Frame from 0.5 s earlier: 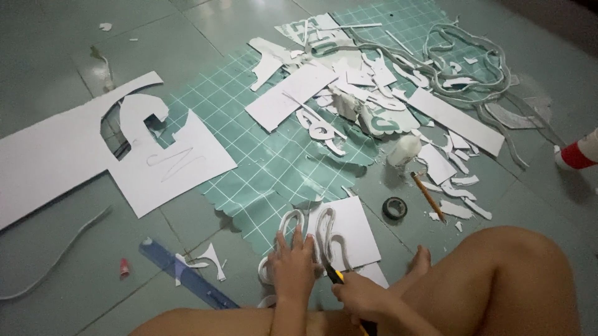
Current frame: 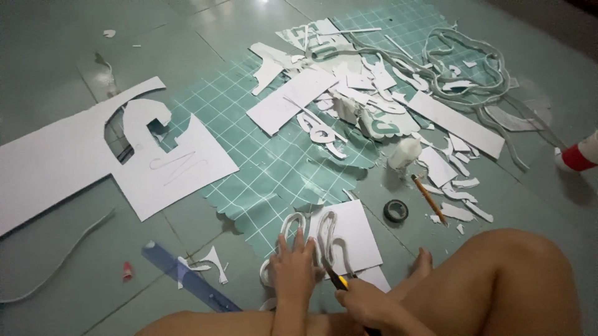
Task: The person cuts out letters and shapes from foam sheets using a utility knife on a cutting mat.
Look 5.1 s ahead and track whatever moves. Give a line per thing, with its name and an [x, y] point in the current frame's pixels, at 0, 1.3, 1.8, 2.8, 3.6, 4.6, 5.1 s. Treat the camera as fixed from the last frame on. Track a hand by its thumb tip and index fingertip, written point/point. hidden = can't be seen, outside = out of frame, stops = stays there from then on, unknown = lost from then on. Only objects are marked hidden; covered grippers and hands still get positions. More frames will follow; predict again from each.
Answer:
yellow and black utility knife: [341, 282] [343, 281] [347, 278] [338, 274] [353, 281] [337, 277] [345, 259]
right hand: [341, 295]/[346, 309] [345, 295]/[349, 301] [349, 291]/[357, 296] [340, 287]/[346, 288] [353, 296]/[362, 299] [344, 298]/[344, 296] [347, 269]/[350, 272]

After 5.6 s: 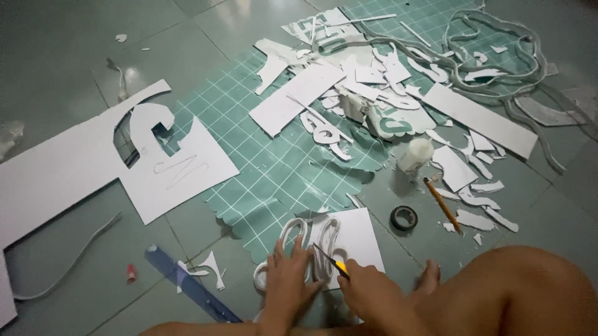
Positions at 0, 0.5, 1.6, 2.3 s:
right hand: [343, 279]/[351, 284] [345, 279]/[354, 280] [349, 272]/[351, 271] [353, 281]/[353, 277]

